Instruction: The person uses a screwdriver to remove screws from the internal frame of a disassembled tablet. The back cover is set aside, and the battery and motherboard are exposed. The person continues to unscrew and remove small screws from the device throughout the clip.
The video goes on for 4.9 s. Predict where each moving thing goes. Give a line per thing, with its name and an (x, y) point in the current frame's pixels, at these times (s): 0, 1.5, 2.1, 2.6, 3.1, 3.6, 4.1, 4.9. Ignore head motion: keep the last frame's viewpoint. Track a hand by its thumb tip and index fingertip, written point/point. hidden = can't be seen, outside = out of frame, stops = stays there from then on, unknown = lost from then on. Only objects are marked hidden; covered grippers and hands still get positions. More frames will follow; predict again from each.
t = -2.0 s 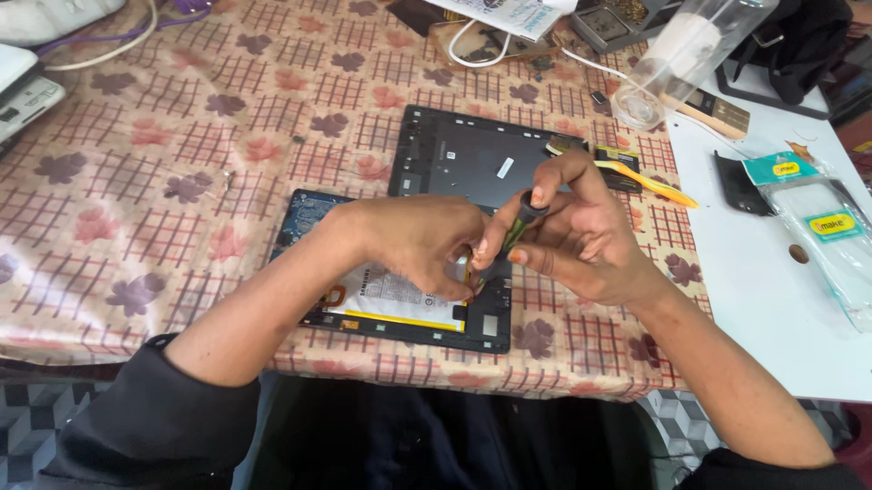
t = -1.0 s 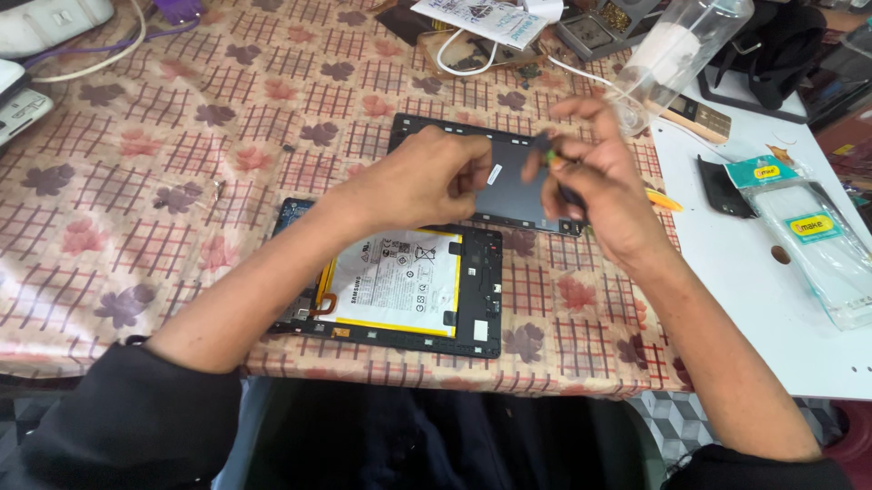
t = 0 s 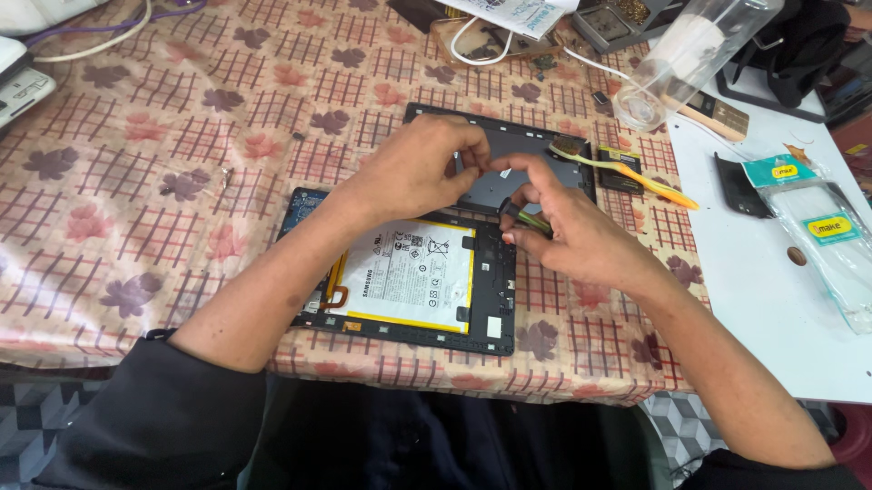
black and green screwdriver: (533, 222) (530, 211) (519, 287) (520, 300) (519, 323) (527, 308) (517, 307) (525, 302)
left hand: (470, 175)/(478, 162) (486, 231)/(488, 216) (486, 269)/(498, 237) (481, 272)/(497, 239) stops
right hand: (509, 240)/(497, 168) (521, 217)/(497, 173) (512, 323)/(531, 253) (512, 338)/(534, 272) (531, 349)/(532, 299) (536, 338)/(546, 269) (514, 335)/(531, 276) (538, 317)/(548, 272)

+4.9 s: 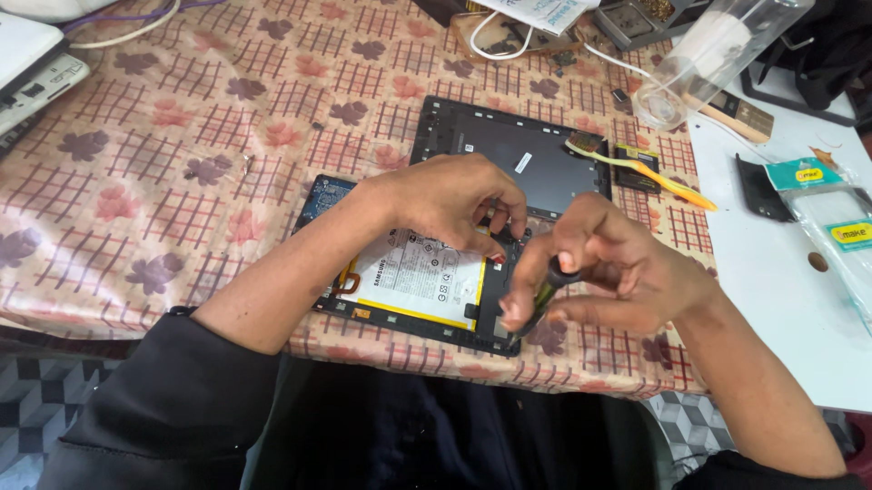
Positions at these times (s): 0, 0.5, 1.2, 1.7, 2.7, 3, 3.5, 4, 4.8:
black and green screwdriver: (542, 298) (551, 297) (561, 282) (673, 138) (528, 204) (520, 214) (527, 207) (565, 174) (543, 214)
left hand: (493, 264)/(510, 236) (492, 264)/(511, 242) (500, 362)/(515, 324) (507, 357)/(507, 338) (497, 154)/(514, 134) (469, 222)/(483, 188) (458, 285)/(477, 219) (534, 378)/(539, 265) (539, 350)/(507, 258)
right hand: (555, 313)/(568, 268) (558, 311)/(571, 272) (573, 295)/(600, 245) (690, 134)/(756, 64) (488, 286)/(486, 218) (495, 323)/(483, 227) (518, 297)/(504, 234) (538, 213)/(545, 203) (519, 236)/(515, 225)

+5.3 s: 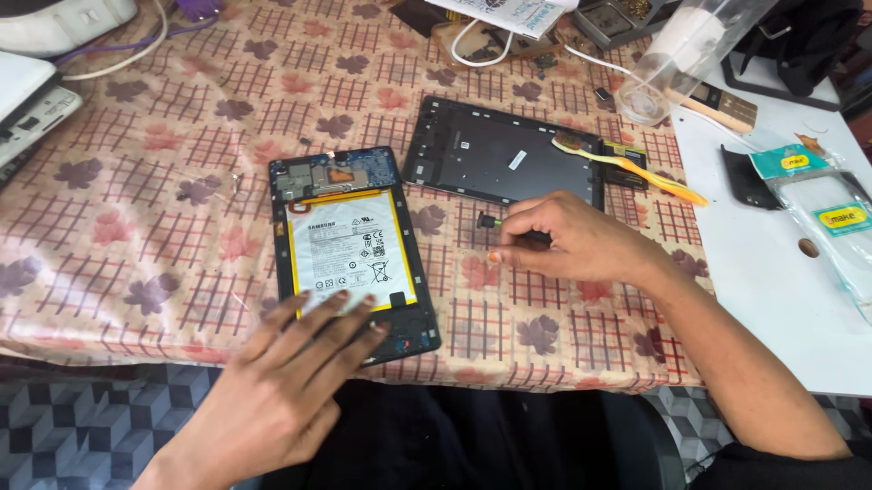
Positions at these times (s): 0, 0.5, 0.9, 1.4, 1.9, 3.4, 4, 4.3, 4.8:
opened tablet with exposed battery: (349, 256) (322, 258) (257, 281) (251, 291) (248, 295) (415, 300) stops
left hand: (335, 396)/(374, 326) (268, 368)/(292, 330) (138, 370)/(159, 339) (124, 376)/(152, 340) (141, 364)/(150, 315) (311, 337)/(323, 214) (303, 348)/(350, 221) (290, 345)/(341, 217) (295, 346)/(357, 224)
right hand: (500, 259)/(506, 255) (508, 228)/(508, 220) (503, 226)/(506, 220) (507, 225)/(512, 218) (503, 226)/(507, 218) (501, 222)/(497, 205) stops

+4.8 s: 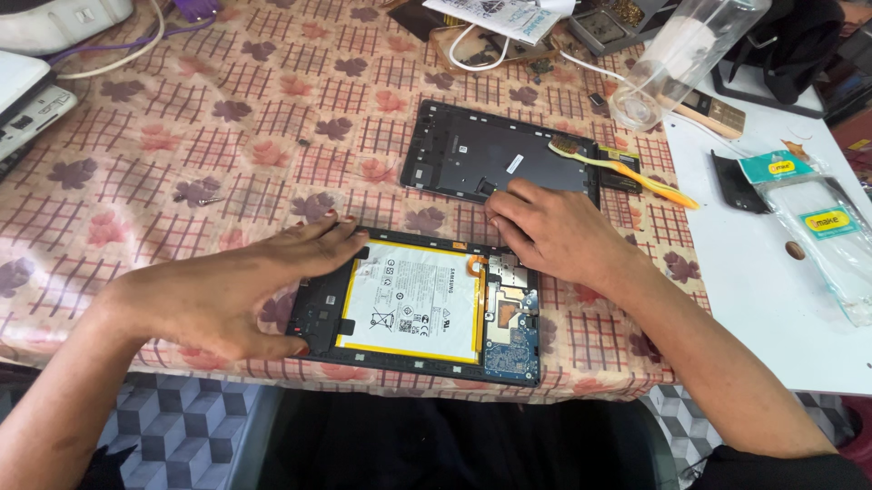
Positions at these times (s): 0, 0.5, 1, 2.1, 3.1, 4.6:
black and green screwdriver: hidden (533, 176) (530, 172) (527, 185) (516, 200) (517, 197)
dark tablet back cover: (500, 159) (491, 165) (490, 164) (490, 167) (460, 180) (461, 184)
left hand: (292, 353)/(355, 230) (449, 193)/(443, 182) (441, 214)/(447, 206) (466, 208)/(469, 186) (473, 240)/(473, 233) (478, 225)/(470, 224)
right hand: (502, 229)/(495, 209) (533, 188)/(537, 118) (512, 190)/(559, 120) (512, 206)/(553, 134) (499, 224)/(542, 152) (521, 200)/(554, 144)

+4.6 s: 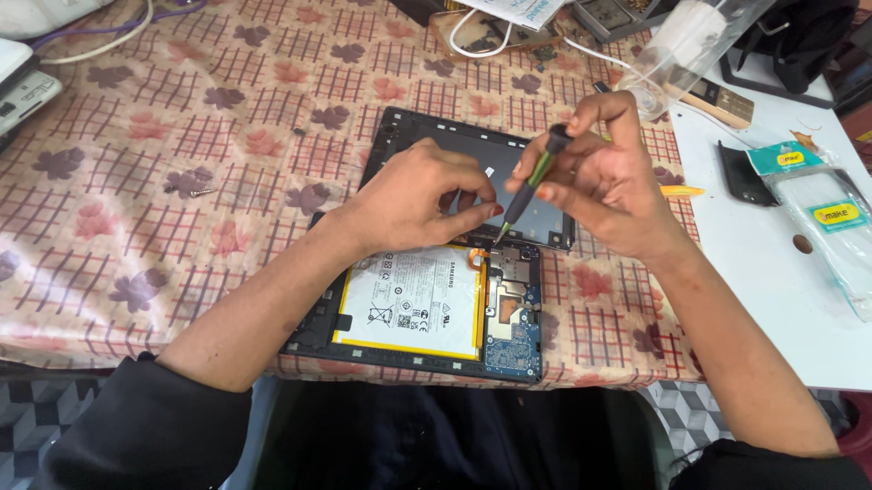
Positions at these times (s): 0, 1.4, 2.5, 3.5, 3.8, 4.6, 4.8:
black and green screwdriver: (529, 185) (522, 185) (543, 175) (537, 184) (538, 192) (554, 195) (547, 195)
left hand: (487, 214)/(478, 213) (482, 238)/(484, 231) (486, 244)/(488, 234) (463, 196)/(464, 183) (466, 194)/(476, 177) (492, 254)/(494, 243) (489, 255)/(501, 253)
right hand: (533, 189)/(570, 131) (525, 232)/(550, 141) (543, 190)/(586, 119) (537, 199)/(560, 126) (534, 214)/(566, 144) (551, 182)/(585, 139) (548, 194)/(577, 152)

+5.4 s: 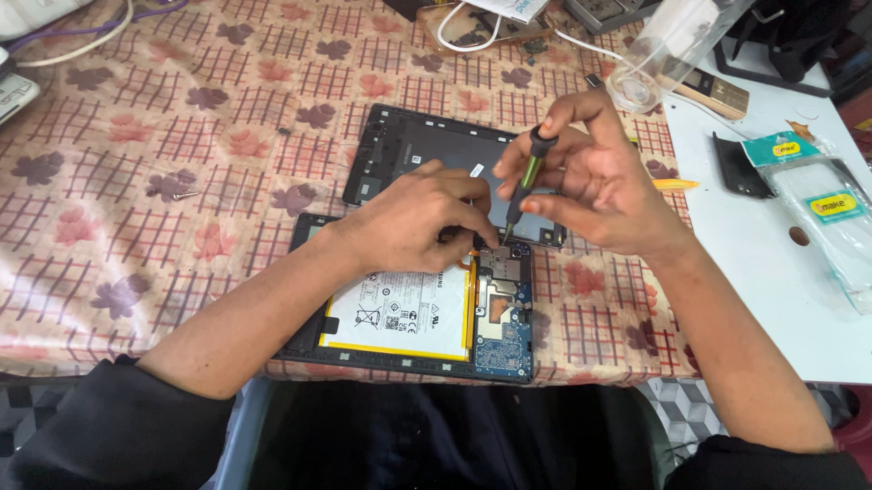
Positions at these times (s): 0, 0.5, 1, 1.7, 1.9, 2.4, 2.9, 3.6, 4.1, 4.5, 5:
black and green screwdriver: (525, 184) (523, 195) (529, 191) (536, 186) (535, 189) (553, 168) (570, 168) (544, 185) (524, 193) (520, 192) (528, 220)
left hand: (463, 248)/(487, 249) (476, 218)/(491, 212) (488, 220)/(496, 214) (493, 241)/(501, 234) (495, 247)/(499, 236) (502, 243)/(499, 227) (497, 234)/(503, 218) (495, 219)/(502, 198) (468, 174)/(475, 161) (462, 173)/(475, 153) (472, 176)/(481, 156)
right hand: (525, 203)/(550, 137) (518, 202)/(553, 138) (529, 200)/(563, 136) (541, 208)/(574, 135) (541, 190)/(567, 139) (563, 174)/(600, 106) (567, 167)/(623, 96) (544, 192)/(581, 117) (523, 202)/(554, 137) (518, 200)/(551, 133) (529, 236)/(548, 189)

